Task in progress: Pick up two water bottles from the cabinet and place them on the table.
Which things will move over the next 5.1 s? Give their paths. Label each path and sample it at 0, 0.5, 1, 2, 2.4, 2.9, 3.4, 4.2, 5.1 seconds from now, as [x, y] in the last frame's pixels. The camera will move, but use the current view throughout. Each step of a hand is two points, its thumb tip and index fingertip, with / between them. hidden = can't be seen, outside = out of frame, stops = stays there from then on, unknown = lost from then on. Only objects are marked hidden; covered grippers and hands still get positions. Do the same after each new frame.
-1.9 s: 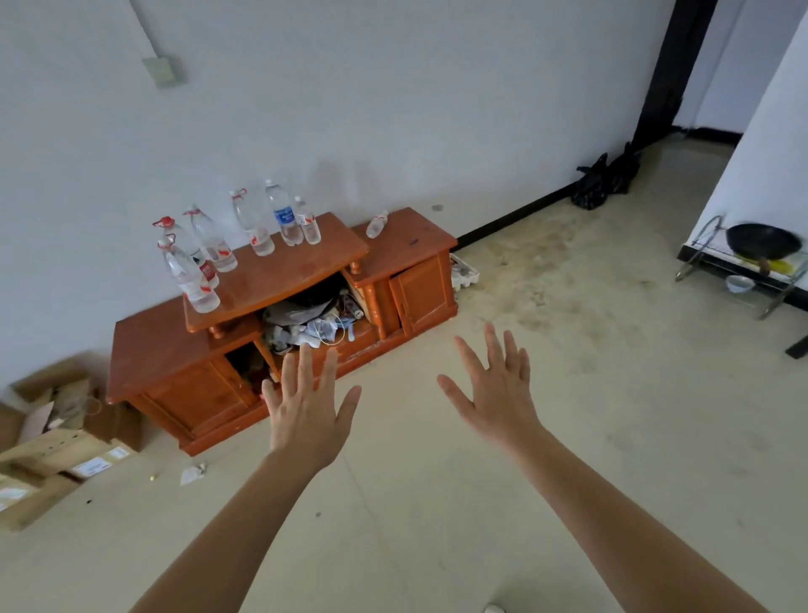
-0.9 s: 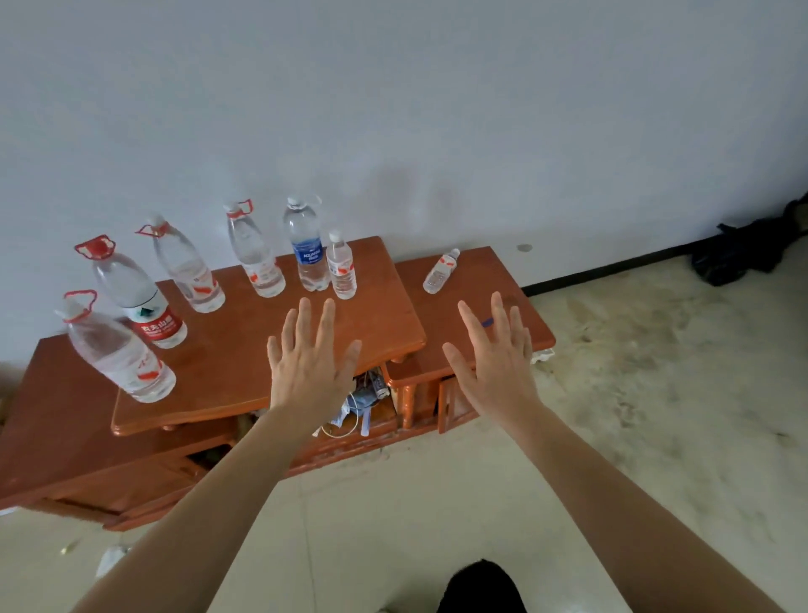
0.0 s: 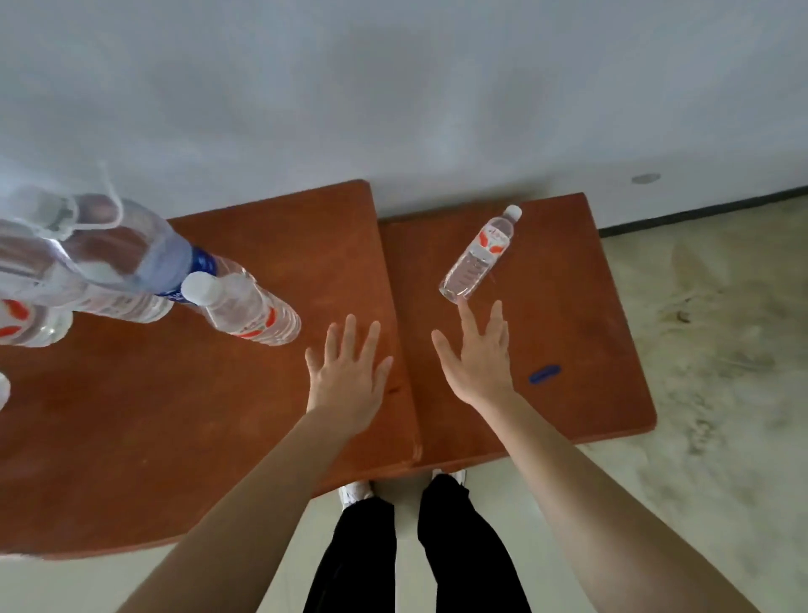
small clear water bottle with white cap: [480, 255] [481, 252] [450, 291] [346, 345] [83, 503] hidden hidden hidden hidden
small clear water bottle with white cap: [246, 310] [246, 310] [246, 310] [239, 402] outside hidden hidden hidden hidden
left hand: [386, 353]/[373, 319] [378, 361]/[369, 336] [372, 361]/[363, 340] [262, 384]/[204, 385] outside unknown
right hand: [436, 328]/[464, 292] [457, 245]/[480, 225] [439, 329]/[444, 294] [343, 397]/[367, 326] [110, 566]/[51, 490] unknown

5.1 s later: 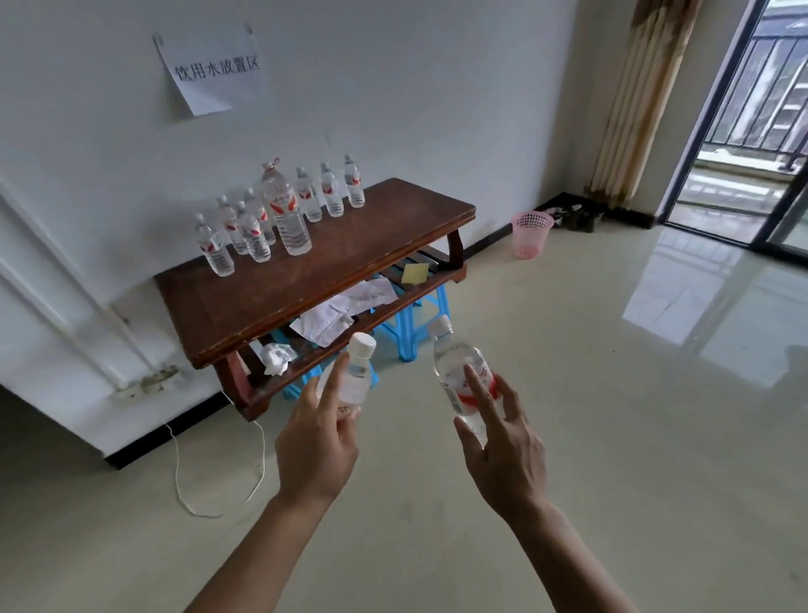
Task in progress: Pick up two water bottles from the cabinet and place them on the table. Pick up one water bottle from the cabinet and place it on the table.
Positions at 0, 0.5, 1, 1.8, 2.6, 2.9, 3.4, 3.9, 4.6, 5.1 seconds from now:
small clear water bottle with white cap: [463, 377] [384, 264] [355, 214] [360, 189] [354, 199] [354, 198] [354, 198] hidden hidden hidden
small clear water bottle with white cap: [347, 383] [310, 282] [298, 218] [327, 196] [326, 205] [326, 204] [326, 204] hidden hidden hidden
left hand: [357, 415]/[347, 353] [319, 289]/[300, 260] [302, 216]/[287, 197] [334, 191]/[321, 183] [333, 200]/[316, 192] [324, 166]/[312, 161] [372, 115]/[373, 102] [521, 88]/[543, 53] unknown
right hand: [453, 428]/[467, 365] [378, 294]/[384, 243] [347, 232]/[355, 194] [357, 194]/[363, 170] [350, 199]/[358, 180] [346, 173]/[352, 161] [405, 118]/[420, 100] [549, 117]/[600, 79] unknown

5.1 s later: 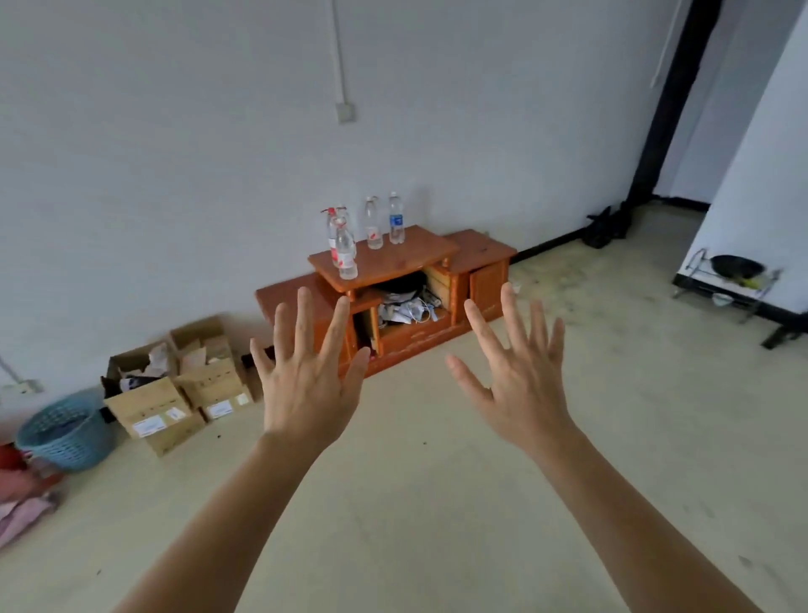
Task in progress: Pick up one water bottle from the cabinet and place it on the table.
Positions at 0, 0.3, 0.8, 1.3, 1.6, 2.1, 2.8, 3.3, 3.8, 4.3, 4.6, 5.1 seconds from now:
large water bottle with white cap and red handle: [345, 250] [345, 250] [345, 250] [345, 250] [345, 250] [345, 250] [331, 255] [309, 273] [343, 284] [354, 288] [354, 287] [344, 294]
left hand: [364, 348]/[339, 299] [403, 282]/[387, 259] [362, 249]/[348, 243] [362, 214]/[352, 208] [374, 217]/[363, 214] [346, 212]/[330, 209] [323, 221]/[321, 222] [293, 237]/[287, 238] [339, 258]/[329, 260] [351, 272]/[341, 267] [350, 271]/[341, 266] [346, 273]/[328, 270]
right hand: [456, 355]/[475, 304] [457, 289]/[473, 262] [408, 244]/[415, 230] [399, 209]/[410, 202] [406, 210]/[414, 205] [370, 218]/[373, 208] [327, 251]/[333, 239] [323, 268]/[321, 258] [355, 269]/[348, 261] [366, 271]/[352, 258] [368, 268]/[352, 259] [358, 269]/[336, 265]

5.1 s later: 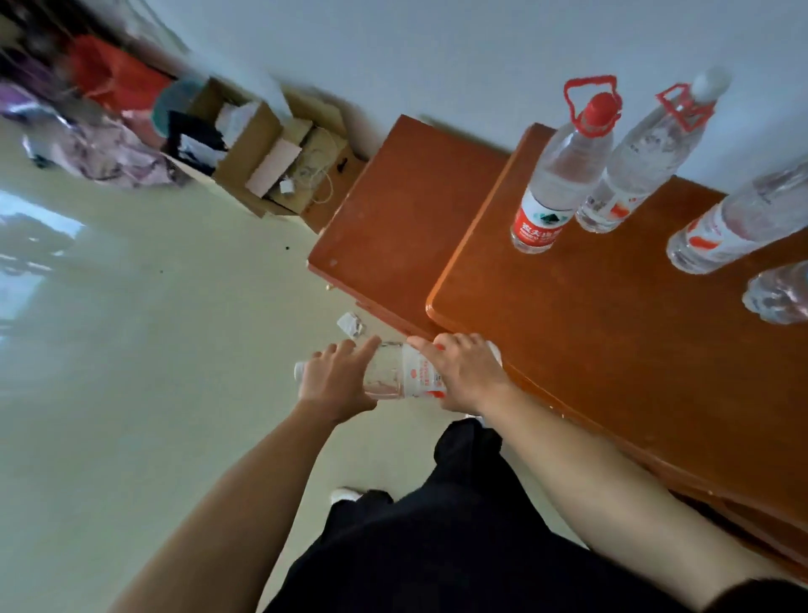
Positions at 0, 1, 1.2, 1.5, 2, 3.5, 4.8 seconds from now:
large water bottle with white cap and red handle: [398, 369] outside outside outside outside outside outside
left hand: [377, 395]/[376, 334] outside outside unknown
right hand: [441, 393]/[413, 334] outside outside outside outside outside outside

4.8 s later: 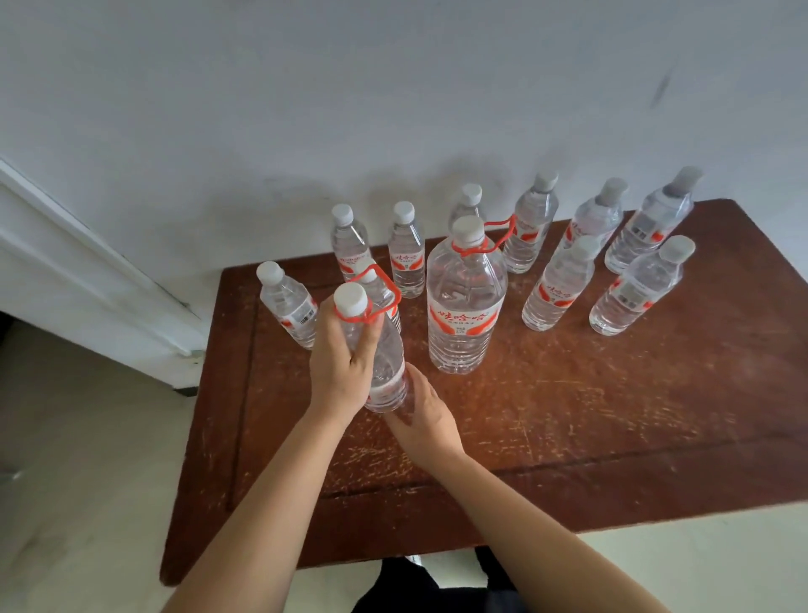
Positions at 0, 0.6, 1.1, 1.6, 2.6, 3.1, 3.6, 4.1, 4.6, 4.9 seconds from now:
left hand: [379, 313]/[359, 297] [242, 574]/[198, 571] unknown
right hand: [382, 410]/[406, 360] [342, 516]/[325, 482] unknown

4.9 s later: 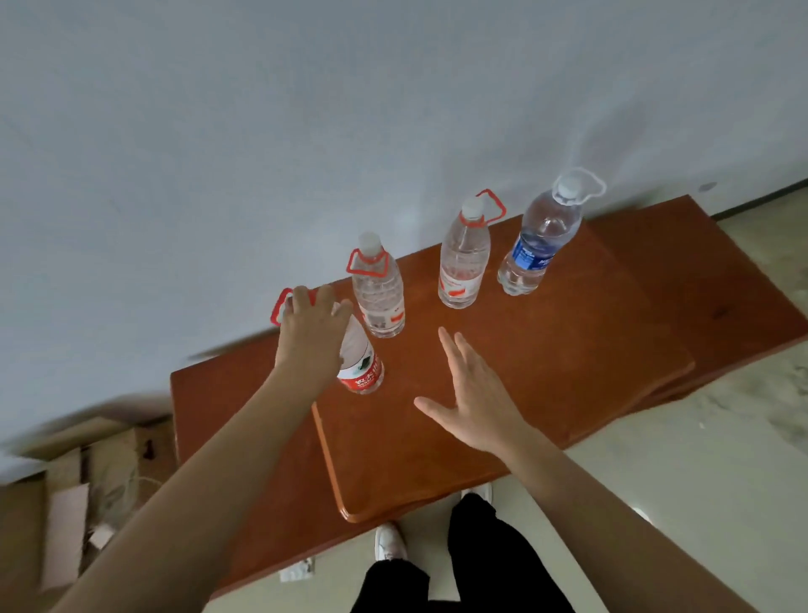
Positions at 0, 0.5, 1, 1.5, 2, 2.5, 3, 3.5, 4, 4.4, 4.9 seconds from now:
large water bottle with red cap and green mountain logo: [345, 345] [288, 380] [351, 414] [431, 427] [453, 437] [549, 386] outside hidden hidden hidden hidden
left hand: [343, 355]/[343, 296] [279, 402]/[255, 357] [331, 444]/[295, 405] [410, 446]/[388, 391] [437, 452]/[428, 395] [489, 400]/[522, 337] outside unknown
right hand: [412, 396]/[441, 324] [324, 415]/[328, 328] [375, 417]/[363, 374] [456, 437]/[441, 383] [488, 454]/[479, 400] [577, 442]/[630, 394] outside unknown

